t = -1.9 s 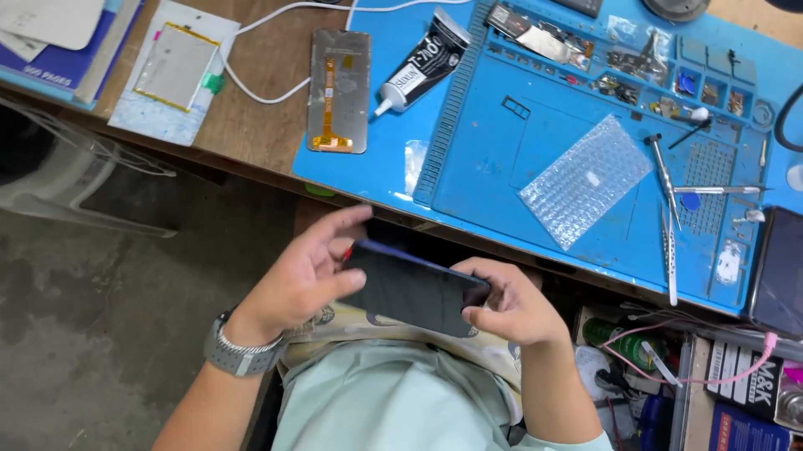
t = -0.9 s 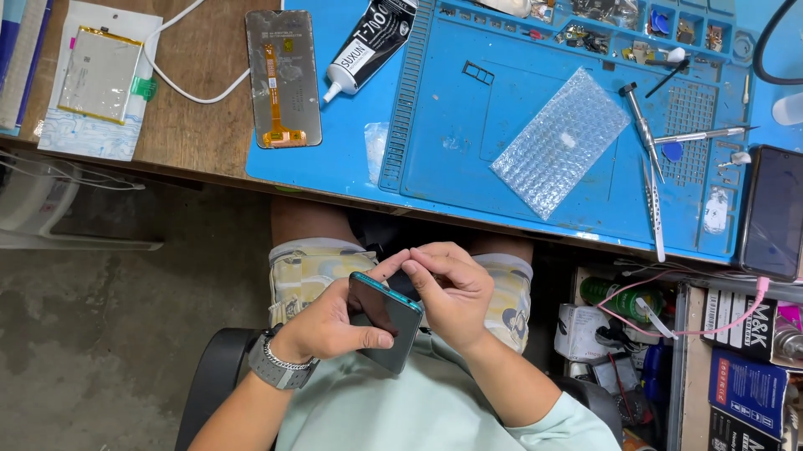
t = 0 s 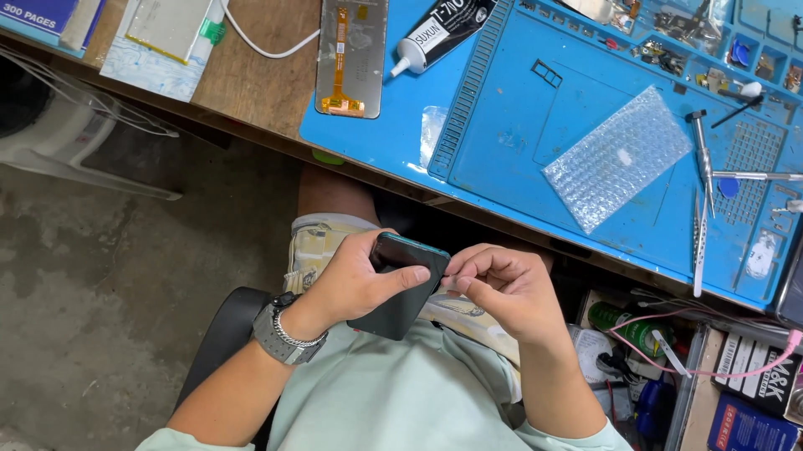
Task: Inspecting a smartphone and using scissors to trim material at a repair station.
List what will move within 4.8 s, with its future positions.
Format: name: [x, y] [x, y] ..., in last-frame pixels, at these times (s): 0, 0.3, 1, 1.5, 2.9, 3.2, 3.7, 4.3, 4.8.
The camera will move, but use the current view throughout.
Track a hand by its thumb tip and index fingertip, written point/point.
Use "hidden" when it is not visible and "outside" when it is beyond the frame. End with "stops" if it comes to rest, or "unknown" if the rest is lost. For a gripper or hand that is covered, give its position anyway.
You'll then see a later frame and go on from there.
teal-blue smartphone: [400, 287] [396, 285] [398, 285] [403, 305] [422, 337] [434, 324] [433, 341] [413, 341] [448, 289]
left hand: [424, 273]/[414, 260] [432, 274]/[402, 269] [435, 274]/[408, 265] [438, 296]/[421, 275] [445, 361]/[454, 337] [447, 364]/[461, 360] [435, 374]/[459, 376] [437, 360]/[444, 339] [350, 200]/[355, 179]
right hand: [458, 284]/[460, 285] [447, 283]/[450, 282] [444, 282]/[447, 282] [445, 297]/[449, 296] [502, 261]/[508, 259] [482, 362]/[484, 357] [472, 380]/[474, 383] [458, 365]/[451, 331] [451, 311]/[452, 296]

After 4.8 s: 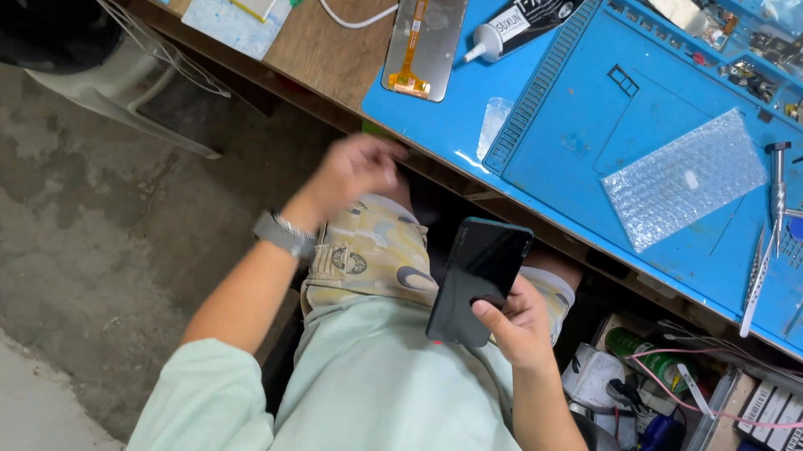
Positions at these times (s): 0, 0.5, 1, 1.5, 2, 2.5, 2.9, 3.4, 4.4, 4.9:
teal-blue smartphone: [479, 282] [476, 286] [474, 282] [471, 278] [463, 274] [459, 277] [464, 282] [462, 281] [433, 289] [440, 286]
left hand: [395, 177]/[403, 157] [373, 114]/[380, 109] [378, 126]/[377, 123] [380, 132]/[377, 129] [381, 133]/[372, 137] [376, 135]/[374, 136] [368, 128]/[371, 130] [375, 149]/[372, 149] [438, 308]/[457, 262] [451, 303]/[462, 263]
right hand: [479, 304]/[482, 289] [469, 298]/[477, 282] [466, 295]/[477, 280] [463, 292]/[472, 275] [455, 287]/[465, 272] [454, 292]/[462, 275] [457, 297]/[465, 278] [458, 294]/[465, 280] [459, 268]/[465, 258] [467, 263]/[472, 261]

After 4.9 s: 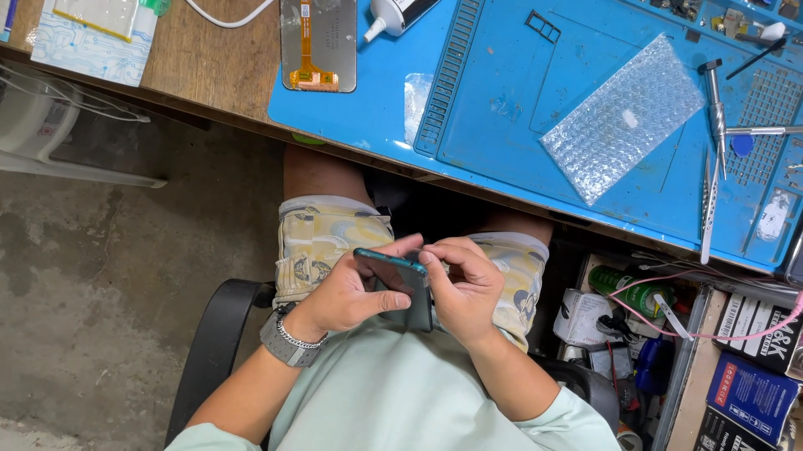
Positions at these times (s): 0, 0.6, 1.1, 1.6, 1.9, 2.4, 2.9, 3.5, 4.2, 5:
teal-blue smartphone: [398, 287] [392, 280] [389, 270] [391, 269] [392, 268] [391, 271] [396, 277] [408, 278] [396, 288] [390, 340]
small piece of clear tape: [418, 241] [428, 295] [422, 290] [421, 289] [420, 289] [419, 291] hidden hidden hidden hidden
left hand: [412, 302]/[417, 257] [361, 242]/[376, 236] [404, 274]/[390, 230] [413, 276]/[391, 228] [414, 273]/[392, 229] [410, 271]/[395, 235] [420, 290]/[403, 238] [391, 247]/[413, 234] [410, 308]/[406, 293] [415, 355]/[431, 352]
right hand: [423, 254]/[428, 251] [439, 288]/[440, 290] [429, 285]/[432, 286] [427, 284]/[429, 284] [426, 284]/[429, 284] [422, 288]/[427, 287] [428, 292]/[435, 293] [446, 286]/[452, 284] [431, 284]/[436, 281] [443, 341]/[441, 337]

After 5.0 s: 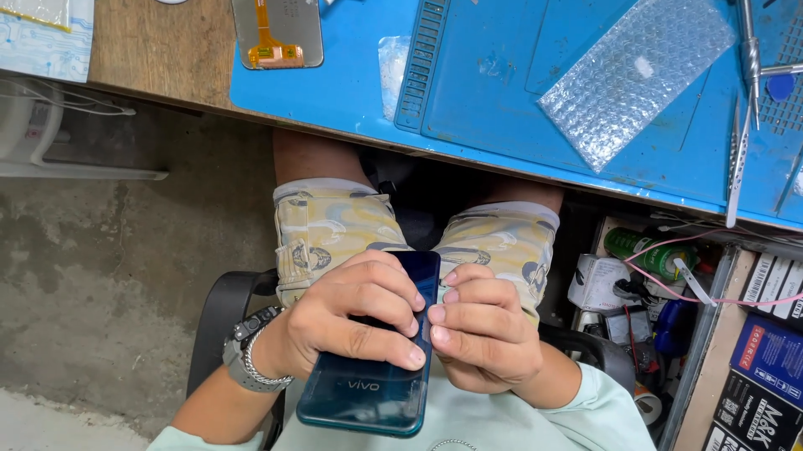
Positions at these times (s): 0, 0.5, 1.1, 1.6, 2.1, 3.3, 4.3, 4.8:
teal-blue smartphone: [379, 343] [366, 358] [357, 313] [436, 240] [427, 239] [419, 237] [413, 252] [410, 252]
left hand: [403, 362]/[421, 357] [384, 374]/[399, 376] [388, 335]/[389, 312] [259, 117]/[257, 110] [278, 110]/[280, 91] [297, 113]/[294, 116] [275, 115]/[285, 118] [291, 118]/[287, 117]
right hand: [440, 337]/[435, 335] [422, 369]/[413, 346] [408, 336]/[406, 296] [440, 287]/[433, 257] [438, 284]/[432, 265] [429, 280]/[422, 259] [416, 294]/[420, 278] [414, 289]/[418, 274]

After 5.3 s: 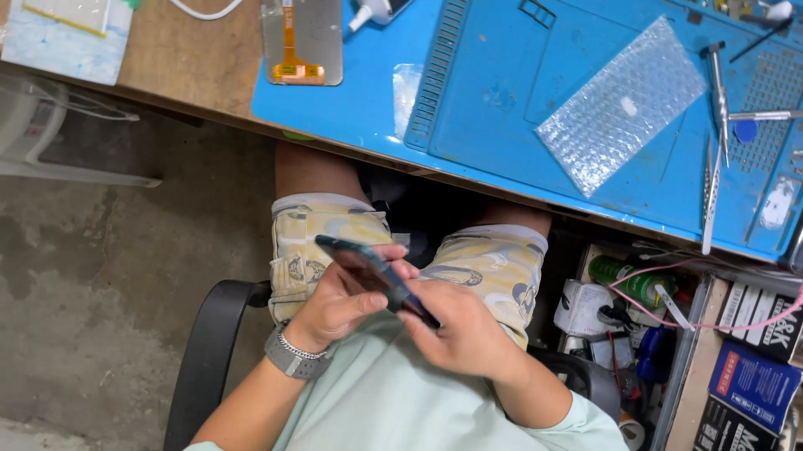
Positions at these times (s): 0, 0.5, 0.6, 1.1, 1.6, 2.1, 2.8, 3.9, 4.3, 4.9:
teal-blue smartphone: [378, 278] [397, 286] [398, 285] [411, 238] [435, 186] [424, 192] [522, 277] [496, 254] [492, 263] [478, 287]
black SIM card tray: [537, 13] [537, 13] [537, 13] hidden hidden hidden hidden [437, 262] [441, 255] hidden
small piece of clear tape: [400, 239] [418, 255] [428, 254] [476, 248] hidden hidden hidden hidden hidden hidden
left hand: [382, 297]/[399, 250] [410, 314]/[413, 302] [409, 314]/[413, 301] [420, 248]/[420, 213] [435, 216]/[432, 195] [408, 219]/[416, 194] [546, 27]/[552, 21] [458, 228]/[444, 239] [439, 253]/[456, 223] [439, 268]/[459, 221]
right hand: [404, 314]/[401, 302] [419, 272]/[422, 257] [420, 266]/[424, 253] [492, 235]/[491, 239] [466, 254]/[465, 262] [480, 247]/[476, 241] [549, 301]/[571, 228] [512, 277]/[540, 216] [510, 284]/[532, 219] [497, 304]/[504, 231]

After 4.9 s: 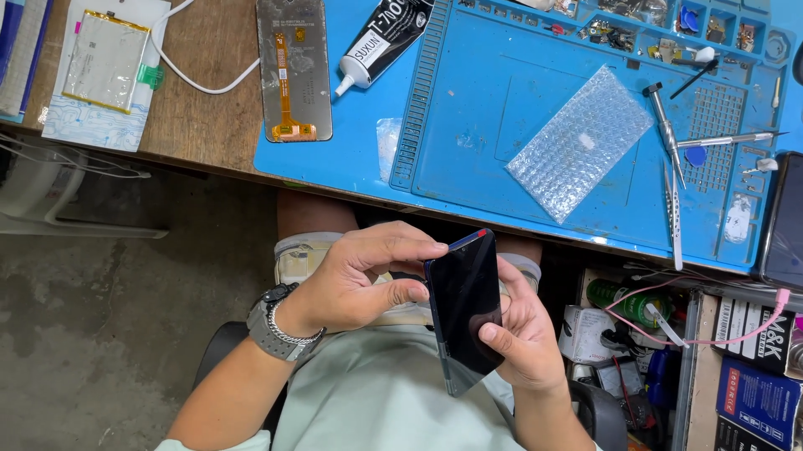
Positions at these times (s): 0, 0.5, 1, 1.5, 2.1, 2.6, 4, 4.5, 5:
teal-blue smartphone: [465, 311] [455, 308] [444, 213] [443, 206] [443, 209] [443, 208] [440, 230] [358, 329] [397, 361]
left hand: [425, 293]/[440, 249] [426, 274]/[431, 217] [426, 266]/[421, 226] [436, 255]/[419, 221] [449, 265]/[428, 234] [459, 267]/[431, 234] [447, 295]/[450, 252] [395, 325]/[432, 299] [456, 325]/[467, 337]
right hand: [486, 327]/[489, 258] [479, 324]/[486, 251] [582, 277]/[569, 243] [475, 279]/[472, 285] [457, 276]/[461, 282] [456, 275]/[459, 281] [465, 297]/[466, 304] [482, 329]/[493, 320] [490, 337]/[489, 335]

